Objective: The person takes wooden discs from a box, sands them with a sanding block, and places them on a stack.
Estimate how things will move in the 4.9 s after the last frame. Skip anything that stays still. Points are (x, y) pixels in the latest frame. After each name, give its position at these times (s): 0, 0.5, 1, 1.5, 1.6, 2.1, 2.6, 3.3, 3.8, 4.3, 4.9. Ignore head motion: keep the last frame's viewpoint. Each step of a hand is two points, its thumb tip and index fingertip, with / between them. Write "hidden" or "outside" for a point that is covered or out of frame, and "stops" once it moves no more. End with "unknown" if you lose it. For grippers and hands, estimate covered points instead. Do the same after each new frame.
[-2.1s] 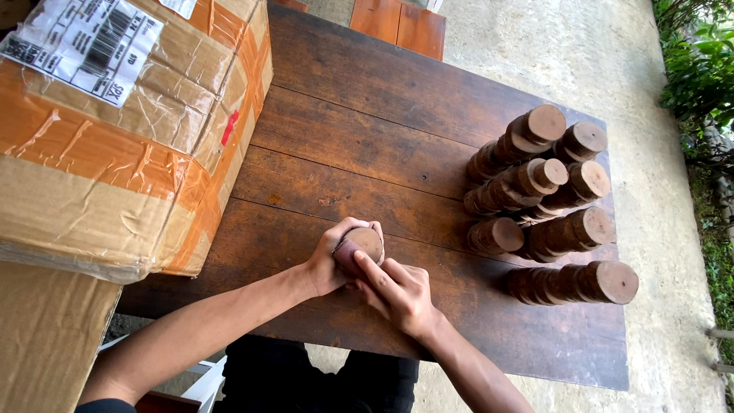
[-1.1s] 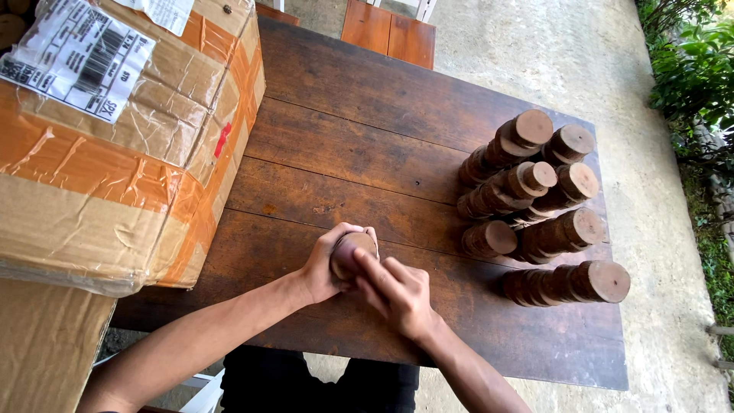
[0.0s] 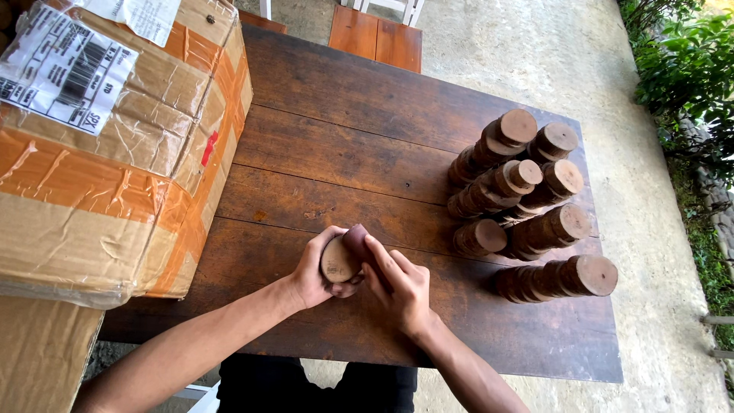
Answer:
maroon sanding block: (361, 244) (362, 247) (362, 247) (363, 247) (339, 272) (333, 278) (333, 277) (358, 250) (366, 250) stops
right hand: (364, 268)/(363, 240) (366, 271)/(364, 244) (366, 274)/(363, 247) (367, 274)/(365, 246) (356, 292)/(349, 268) (351, 297)/(343, 275) (351, 295)/(347, 272) (367, 275)/(363, 250) (372, 274)/(369, 248) stops

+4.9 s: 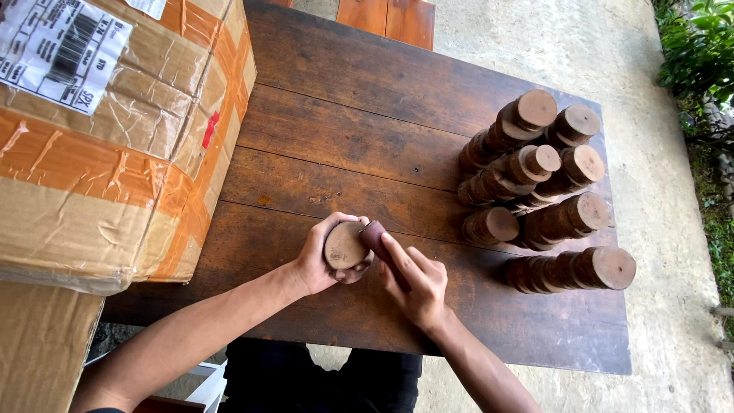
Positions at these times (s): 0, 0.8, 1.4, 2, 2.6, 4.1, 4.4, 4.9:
maroon sanding block: (376, 240) (365, 251) (377, 242) (363, 257) (352, 265) (340, 261) (342, 256) (355, 240)
right hand: (383, 264)/(380, 238) (379, 273)/(373, 250) (386, 264)/(383, 239) (377, 281)/(369, 258) (372, 285)/(362, 262) (359, 281)/(353, 257) (358, 283)/(352, 256) (363, 272)/(360, 245)

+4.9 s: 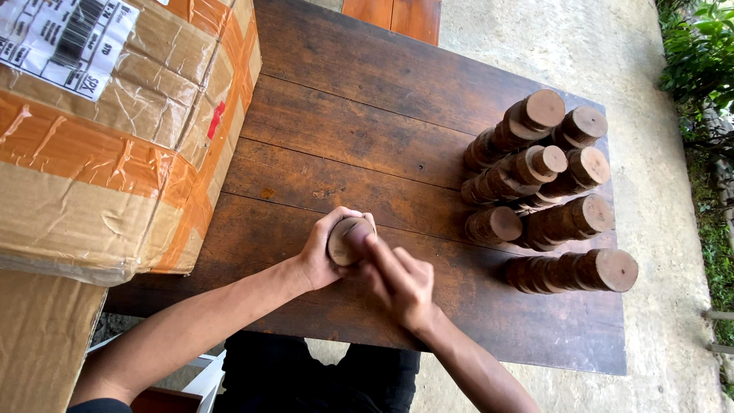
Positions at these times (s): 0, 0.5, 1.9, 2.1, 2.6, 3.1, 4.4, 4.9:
maroon sanding block: (361, 236) (357, 239) (368, 227) (338, 256) (341, 251) (345, 244) (338, 249) (337, 256)
right hand: (368, 268)/(366, 241) (366, 269)/(364, 245) (371, 256)/(371, 228) (354, 277)/(348, 252) (355, 271)/(350, 248) (360, 262)/(357, 238) (352, 271)/(346, 249) (353, 278)/(345, 254)

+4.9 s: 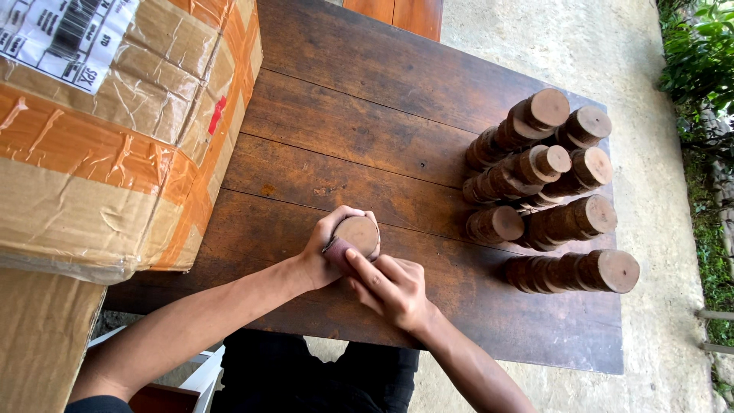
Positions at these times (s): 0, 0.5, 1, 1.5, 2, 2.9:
light brown wooden disc: (357, 236) (355, 236) (355, 237) (356, 235) (355, 235) (396, 204)
maroon sanding block: (339, 255) (334, 262) (338, 259) (344, 257) (349, 255) (408, 228)
left hand: (361, 208)/(372, 228) (361, 206)/(375, 229) (360, 208)/(370, 230) (364, 208)/(375, 223) (364, 209)/(373, 224) (391, 215)/(397, 186)
right hand: (355, 276)/(348, 253) (353, 280)/(346, 257) (355, 280)/(350, 257) (362, 276)/(356, 253) (366, 277)/(359, 252) (402, 232)/(408, 214)

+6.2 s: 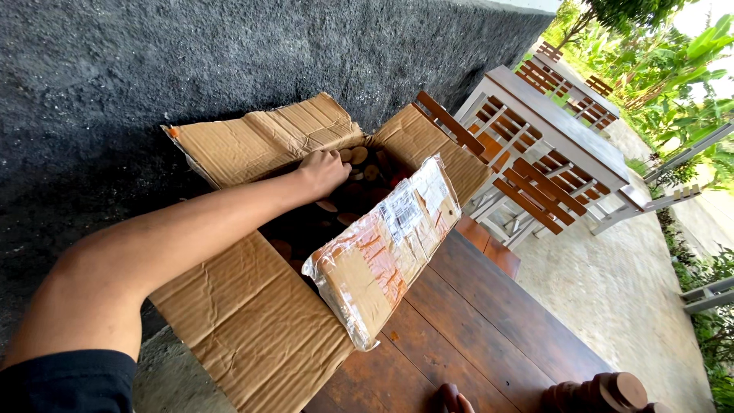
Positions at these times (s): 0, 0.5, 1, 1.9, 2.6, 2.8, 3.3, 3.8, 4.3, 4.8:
maroon sanding block: hidden hidden (456, 404) outside outside outside outside (516, 410) (515, 408) (509, 403)
wooden disc with reddish centre: hidden hidden hidden (302, 237) outside outside (485, 402) (475, 405) stops
left hand: (334, 172)/(339, 169) (341, 173)/(341, 169) (321, 183)/(339, 165) (305, 235)/(307, 212) (517, 404)/outside (509, 379)/outside (490, 375)/(491, 407) (482, 381)/(483, 411) (484, 384)/(488, 412) (487, 385)/(491, 412)

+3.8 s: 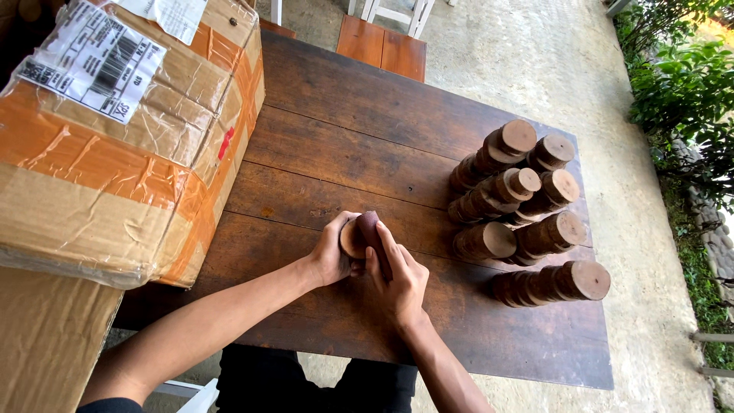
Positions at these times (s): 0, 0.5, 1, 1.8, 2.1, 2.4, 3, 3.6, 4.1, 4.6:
maroon sanding block: (373, 234) (374, 232) (366, 230) (363, 231) (348, 246) (371, 229) (347, 242) (355, 241) stops
left hand: (359, 212)/(369, 238) (359, 215)/(371, 238) (361, 214)/(374, 237) (362, 212)/(373, 235) (367, 211)/(373, 230) (360, 218)/(370, 241) (363, 214)/(381, 226) stops
right hand: (371, 247)/(376, 223) (377, 245)/(379, 220) (368, 248)/(368, 225) (366, 245)/(366, 222) (356, 265)/(353, 241) (375, 248)/(376, 223) (356, 267)/(353, 243) (363, 262)/(366, 239) stops

